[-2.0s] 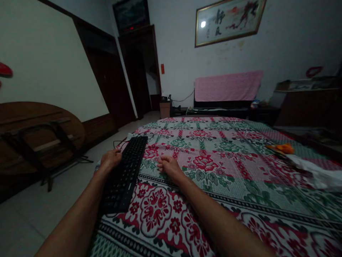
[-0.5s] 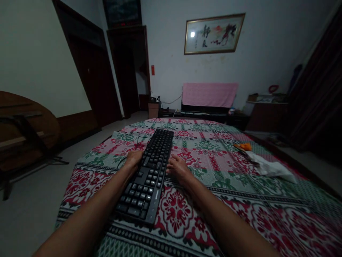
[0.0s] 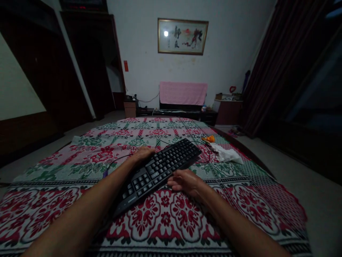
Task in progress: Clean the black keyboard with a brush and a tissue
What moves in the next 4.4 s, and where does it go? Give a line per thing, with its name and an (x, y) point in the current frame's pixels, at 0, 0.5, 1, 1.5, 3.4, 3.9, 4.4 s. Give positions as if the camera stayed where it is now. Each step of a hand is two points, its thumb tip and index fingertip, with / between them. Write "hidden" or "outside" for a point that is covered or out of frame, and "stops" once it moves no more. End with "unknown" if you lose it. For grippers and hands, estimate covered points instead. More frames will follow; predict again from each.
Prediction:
black wired keyboard: (160, 168) (158, 173) (158, 174) (168, 168) (162, 165) (160, 172) (161, 172)
left hand: (156, 152)/(153, 157) (155, 156)/(155, 159) (152, 161)/(155, 160) (155, 170)/(153, 170) (120, 149)/(120, 146) (118, 138)/(119, 137) (148, 147)/(151, 147)
right hand: (174, 175)/(171, 177) (176, 174)/(172, 178) (174, 164)/(170, 168) (165, 150)/(170, 156) (159, 177)/(156, 148) (156, 183)/(152, 155) (151, 155)/(146, 134)

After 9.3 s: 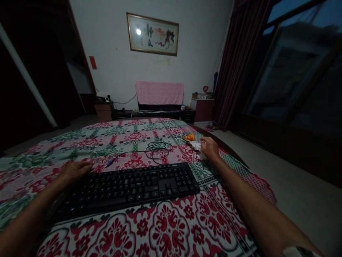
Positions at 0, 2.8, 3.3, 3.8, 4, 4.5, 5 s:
small wooden-handled brush: hidden (184, 127) (174, 149) stops
right hand: (203, 144)/(198, 141) (186, 132)/(186, 135) (177, 154)/(177, 159) stops

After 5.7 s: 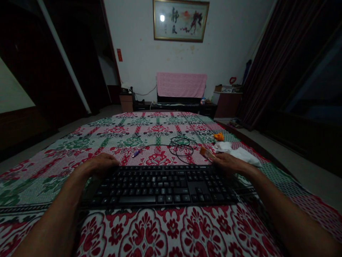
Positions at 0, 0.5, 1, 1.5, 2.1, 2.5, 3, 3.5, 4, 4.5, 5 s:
black wired keyboard: (159, 186) (166, 173) (163, 170) (161, 164) (161, 165) (156, 168) stops
small wooden-handled brush: (210, 156) (207, 148) (205, 144) (205, 141) (203, 143) (205, 139) (158, 134) (153, 136) (141, 142) (128, 147) (138, 145)
left hand: (118, 167)/(115, 168) (125, 155)/(123, 157) (121, 155)/(120, 157) (121, 151)/(120, 153) (119, 150)/(118, 151) (119, 152)/(119, 151) (116, 154)/(119, 151) (118, 154)/(120, 151) (120, 153)/(119, 151) stops
right hand: (208, 154)/(216, 166) (207, 150)/(211, 158) (207, 147)/(207, 154) (205, 145)/(207, 152) (206, 147)/(205, 153) (207, 145)/(207, 149) (162, 140)/(160, 135) (154, 136)/(154, 136) (141, 141)/(141, 140) (125, 146)/(123, 150) (137, 140)/(138, 150)

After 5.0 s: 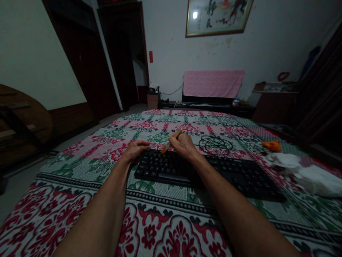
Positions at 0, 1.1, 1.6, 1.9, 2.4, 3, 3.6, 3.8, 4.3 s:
small wooden-handled brush: (171, 142) (169, 143) (173, 142) (171, 140) (178, 139) (186, 139) (190, 138) (179, 141) (201, 142)
right hand: (170, 137)/(170, 147) (170, 138)/(168, 144) (175, 137)/(174, 143) (172, 136)/(170, 142) (177, 135)/(176, 141) (186, 134)/(186, 141) (189, 134)/(188, 141) (180, 136)/(179, 143) (200, 137)/(198, 142)

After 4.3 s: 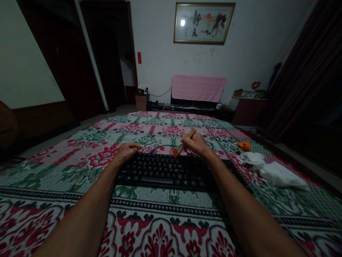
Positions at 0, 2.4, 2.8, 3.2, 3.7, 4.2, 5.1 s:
small wooden-handled brush: (184, 144) (179, 149) (175, 145) (192, 146) (190, 147) (197, 143) (208, 146)
right hand: (182, 139)/(181, 144) (181, 146)/(179, 152) (177, 144)/(172, 147) (193, 142)/(192, 148) (191, 142)/(190, 150) (198, 139)/(195, 142) (209, 141)/(210, 149)

